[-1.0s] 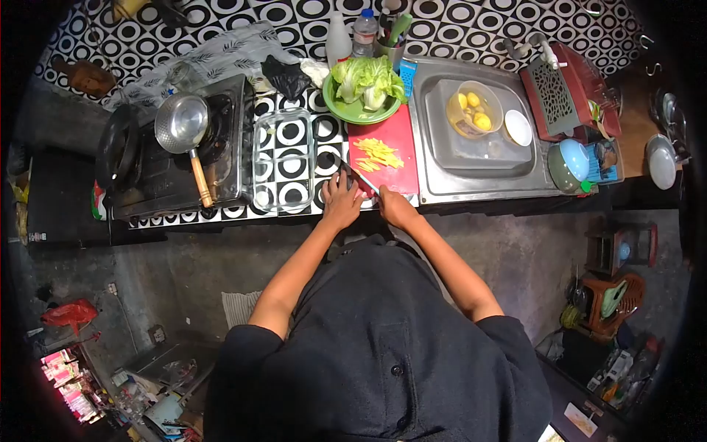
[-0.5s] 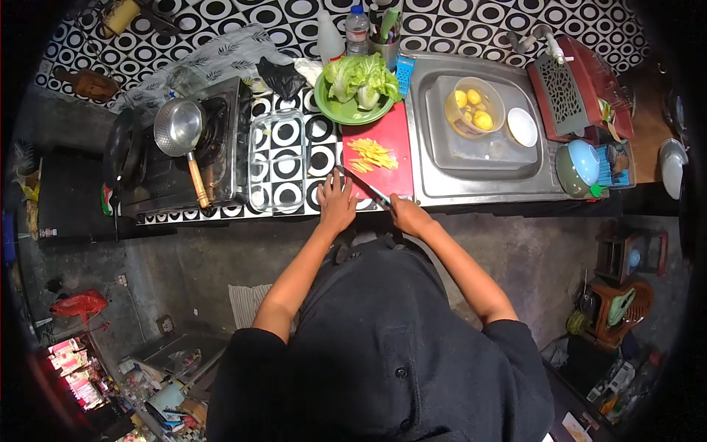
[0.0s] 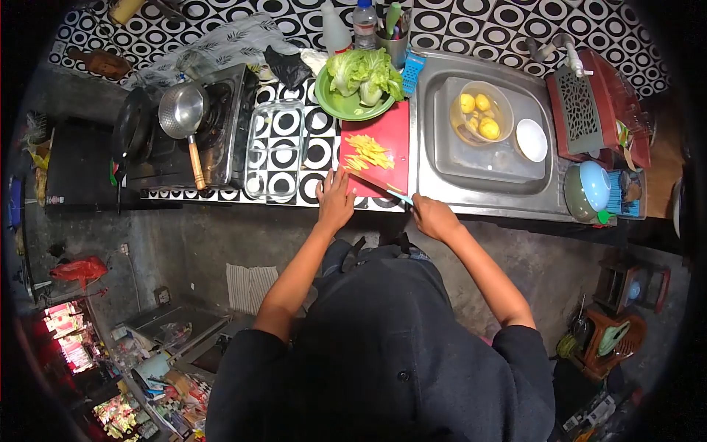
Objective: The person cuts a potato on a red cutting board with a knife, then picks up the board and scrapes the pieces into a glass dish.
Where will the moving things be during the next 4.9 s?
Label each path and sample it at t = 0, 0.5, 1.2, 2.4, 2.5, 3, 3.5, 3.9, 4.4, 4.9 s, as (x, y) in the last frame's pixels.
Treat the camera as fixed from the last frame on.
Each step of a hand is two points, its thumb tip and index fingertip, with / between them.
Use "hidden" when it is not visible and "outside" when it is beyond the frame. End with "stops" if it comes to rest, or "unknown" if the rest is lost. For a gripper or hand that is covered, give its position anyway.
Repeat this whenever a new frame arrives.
red cutting board: (374, 152) (374, 152) (374, 152) (373, 156) (373, 155) (374, 161) (365, 186) (362, 201) (377, 198) (456, 210)
knife with light blue handle: (383, 187) (383, 181) (396, 168) (417, 148) (416, 148) (421, 159) (416, 188) (415, 214) (466, 215) (538, 206)
pile of yellow potato strips: (368, 152) (368, 152) (365, 147) (365, 153) (365, 153) (365, 160) (359, 192) (353, 212) (377, 216) (467, 223)
left hand: (353, 192)/(346, 173) (384, 199)/(389, 176) (366, 159)/(360, 145) (339, 171)/(332, 175) (337, 168)/(331, 173) (339, 181)/(346, 181) (331, 216)/(338, 216) (327, 242)/(332, 239) (361, 273)/(360, 262) (371, 222)/(408, 207)
right hand: (413, 210)/(418, 204) (423, 192)/(417, 181) (429, 181)/(423, 172) (421, 180)/(418, 178) (421, 179)/(418, 178) (425, 190)/(423, 189) (416, 220)/(415, 219) (406, 245)/(403, 243) (441, 250)/(443, 239) (527, 235)/(525, 224)

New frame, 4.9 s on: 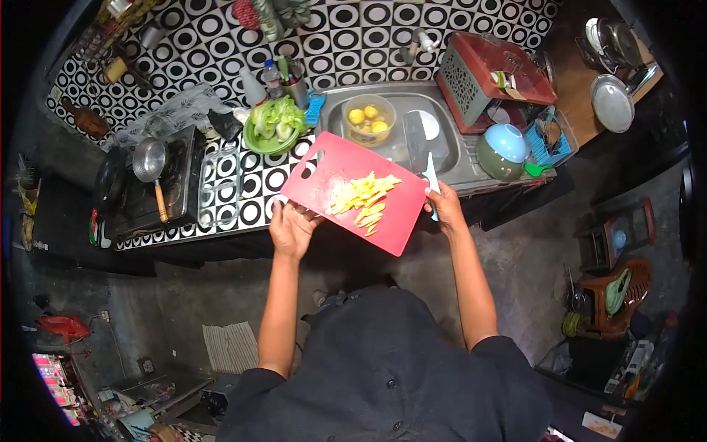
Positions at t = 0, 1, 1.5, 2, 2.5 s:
red cutting board: (356, 192) (383, 130) (401, 118) (405, 124) (408, 125)
knife with light blue handle: (423, 161) (438, 114) (418, 131) (427, 133) (431, 134)
pile of yellow potato strips: (365, 197) (400, 129) (412, 114) (410, 118) (411, 120)
left hand: (271, 199)/(302, 187) (364, 155)/(364, 150) (400, 145)/(394, 139) (414, 151)/(404, 146) (420, 152)/(409, 147)
right hand: (424, 189)/(420, 182) (462, 145)/(458, 132) (450, 160)/(443, 142) (461, 156)/(450, 139) (465, 156)/(453, 140)

